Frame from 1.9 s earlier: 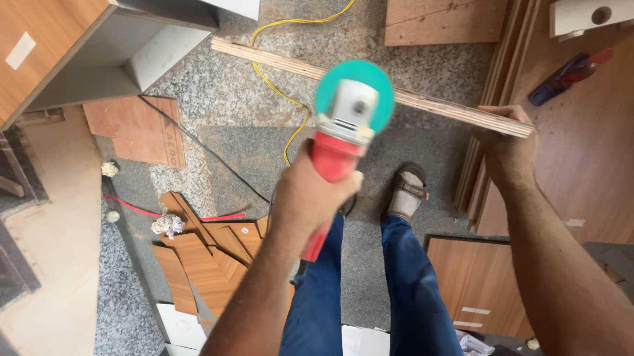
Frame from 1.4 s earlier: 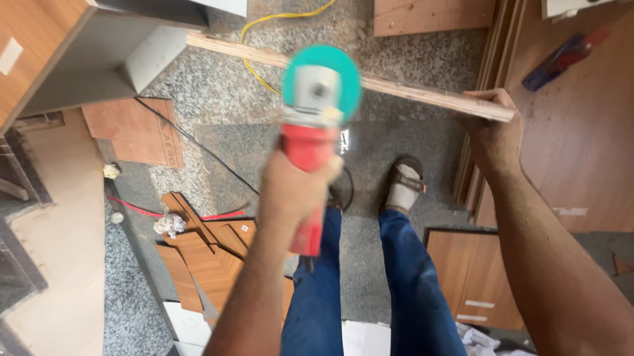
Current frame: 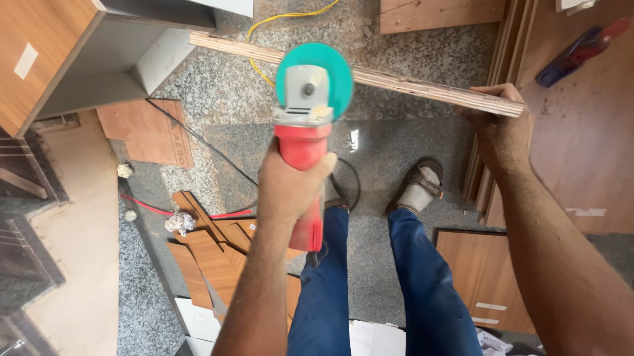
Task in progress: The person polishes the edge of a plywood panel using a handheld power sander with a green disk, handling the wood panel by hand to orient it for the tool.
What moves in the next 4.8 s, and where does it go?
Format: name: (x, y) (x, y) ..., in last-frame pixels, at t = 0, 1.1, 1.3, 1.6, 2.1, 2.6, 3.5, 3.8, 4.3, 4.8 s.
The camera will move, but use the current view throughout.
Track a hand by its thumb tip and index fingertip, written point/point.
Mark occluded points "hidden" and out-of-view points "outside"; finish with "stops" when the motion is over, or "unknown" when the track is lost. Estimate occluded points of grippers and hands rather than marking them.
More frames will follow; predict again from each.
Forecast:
red power sander with green disk: (304, 135) (374, 146) (326, 133) (379, 150) (316, 131) (420, 151) (432, 155) (440, 150) (431, 155) (433, 152)
laminated plywood panel: (357, 75) (342, 73) (341, 72) (346, 72) (350, 74) (341, 70) (340, 68) (337, 72) (338, 69) (328, 71)
left hand: (332, 154)/(303, 130) (398, 178)/(364, 147) (357, 156)/(325, 124) (404, 180)/(369, 151) (347, 152)/(316, 125) (446, 184)/(401, 150) (457, 189)/(415, 152) stops
right hand: (461, 106)/(476, 97) (455, 102)/(470, 93) (452, 103)/(470, 92) (456, 104)/(471, 93) (450, 103)/(467, 92) (463, 100)/(473, 91) (470, 96)/(472, 98) (464, 103)/(472, 96) (466, 97)/(470, 93) (459, 103)/(463, 98)

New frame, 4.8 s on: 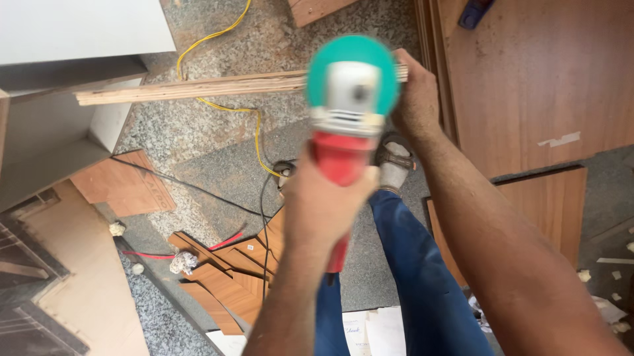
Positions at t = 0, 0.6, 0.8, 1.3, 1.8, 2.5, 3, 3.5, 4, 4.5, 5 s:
red power sander with green disk: (343, 143) (241, 149) (222, 155) (303, 154) (113, 205) (105, 284) (120, 276) (141, 256) (163, 237) (209, 209) (245, 195)
laminated plywood panel: (242, 86) (250, 87) (251, 85) (257, 86) (262, 101) (181, 119) (284, 99) (326, 101) (256, 96) (204, 112) (197, 110)
left hand: (375, 172)/(330, 144) (276, 166)/(248, 143) (257, 169)/(227, 148) (323, 181)/(287, 155) (142, 216)/(132, 203) (123, 293)/(118, 281) (137, 281)/(130, 267) (163, 267)/(154, 252) (191, 251)/(168, 228) (242, 224)/(218, 198) (278, 217)/(251, 190)
right hand: (383, 77)/(385, 70) (366, 84)/(378, 66) (366, 85)/(378, 66) (372, 80)/(379, 70) (358, 125)/(372, 63) (185, 105)/(177, 103) (353, 104)/(361, 101) (417, 117)/(436, 100) (352, 97)/(366, 74) (327, 100)/(335, 76) (321, 93)/(327, 75)

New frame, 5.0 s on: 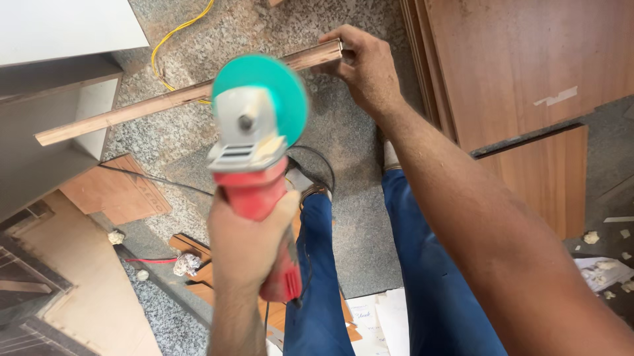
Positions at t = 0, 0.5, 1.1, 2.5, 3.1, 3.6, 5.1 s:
red power sander with green disk: (254, 176) (283, 136) (273, 136) (277, 140) (299, 137) (300, 135) (221, 158)
laminated plywood panel: (190, 94) (191, 90) (190, 92) (195, 94) (196, 96) (190, 97) (209, 95)
left hand: (293, 195)/(260, 170) (320, 159)/(280, 135) (315, 154)/(270, 132) (316, 155)/(270, 132) (335, 159)/(291, 138) (332, 159)/(290, 139) (256, 170)/(228, 152)
right hand: (320, 63)/(324, 42) (325, 54)/(326, 43) (325, 58)/(327, 46) (332, 58)/(330, 46) (335, 54)/(338, 51) (336, 54)/(339, 51) (324, 67)/(334, 49)

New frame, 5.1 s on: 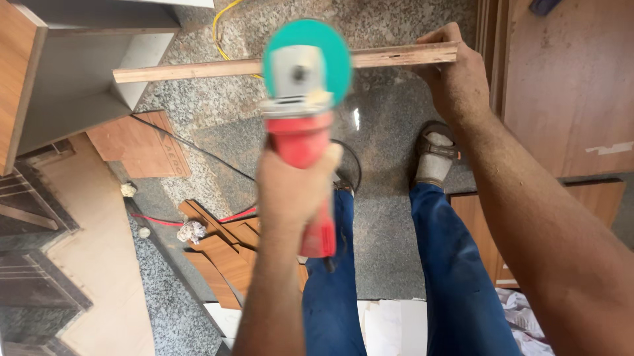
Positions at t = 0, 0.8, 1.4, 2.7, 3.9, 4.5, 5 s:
red power sander with green disk: (300, 129) (326, 138) (225, 145) (280, 149) (322, 141) (358, 133) (373, 124)
laminated plywood panel: (285, 65) (290, 70) (289, 68) (292, 59) (281, 53) stops
left hand: (336, 149)/(305, 125) (356, 162)/(319, 136) (258, 157)/(235, 138) (306, 173)/(273, 145) (348, 173)/(311, 144) (384, 167)/(340, 134) (397, 160)/(351, 127)
right hand: (409, 61)/(426, 45) (408, 66)/(428, 48) (411, 63)/(431, 47) (413, 59)/(433, 46) (410, 56)/(430, 40) (428, 53)/(432, 36) (431, 49)/(429, 37)

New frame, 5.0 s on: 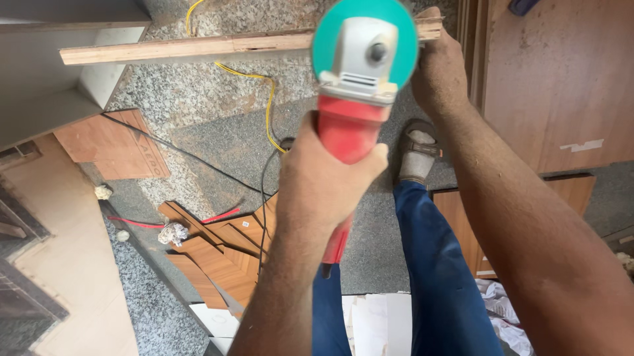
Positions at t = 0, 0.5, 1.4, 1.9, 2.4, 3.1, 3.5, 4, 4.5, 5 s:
red power sander with green disk: (353, 117) (387, 98) (279, 118) (302, 125) (279, 127) (181, 135) (271, 139) (162, 137) (198, 147) (195, 138)
laminated plywood panel: (252, 44) (251, 41) (250, 53) (261, 49) (265, 50) (276, 57) (285, 48) (304, 49) (314, 52) (329, 54)
left hand: (379, 153)/(331, 120) (415, 136)/(364, 101) (323, 139)/(284, 114) (336, 152)/(296, 125) (312, 156)/(275, 127) (219, 149)/(195, 127) (300, 164)/(267, 139) (195, 152)/(178, 132) (226, 169)/(204, 142) (225, 160)/(199, 131)
right hand: (410, 39)/(409, 27) (406, 47)/(407, 38) (392, 51)/(407, 36) (396, 45)/(410, 33) (399, 48)/(413, 33) (400, 55)/(415, 42) (403, 52)/(412, 45) (411, 48)/(427, 37) (422, 46)/(430, 43) (428, 52)/(436, 40)

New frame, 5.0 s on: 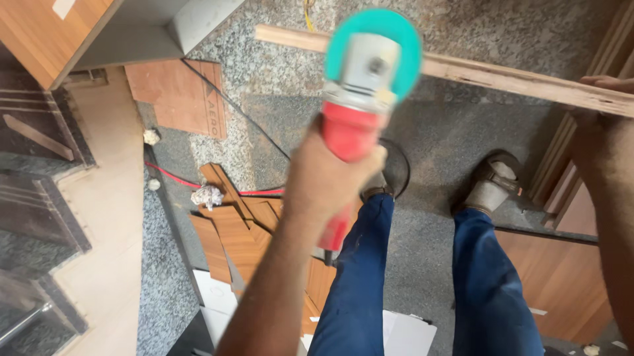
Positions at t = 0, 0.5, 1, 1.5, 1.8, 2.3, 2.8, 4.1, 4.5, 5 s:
red power sander with green disk: (353, 121) (246, 107) (343, 125) (269, 104) (358, 143) (368, 129) (307, 120) (462, 144) (490, 145) (436, 152)
laminated plywood panel: (456, 70) (445, 60) (455, 54) (446, 61) (446, 56) (454, 52) (447, 50) (407, 55) (399, 54) (381, 61)
left hand: (383, 152)/(353, 114) (280, 130)/(262, 115) (362, 163)/(332, 125) (299, 130)/(280, 111) (382, 175)/(354, 137) (390, 165)/(357, 119) (336, 146)/(310, 113) (491, 178)/(446, 143) (524, 181)/(476, 137) (471, 197)/(446, 157)
right hand: (572, 98)/(587, 88) (600, 93)/(593, 84) (585, 96)/(590, 88) (582, 98)/(599, 86) (577, 98)/(595, 85) (583, 100)/(582, 92) (581, 96)/(599, 82) (544, 94)/(575, 81) (545, 90)/(573, 78) (534, 92)/(532, 84)

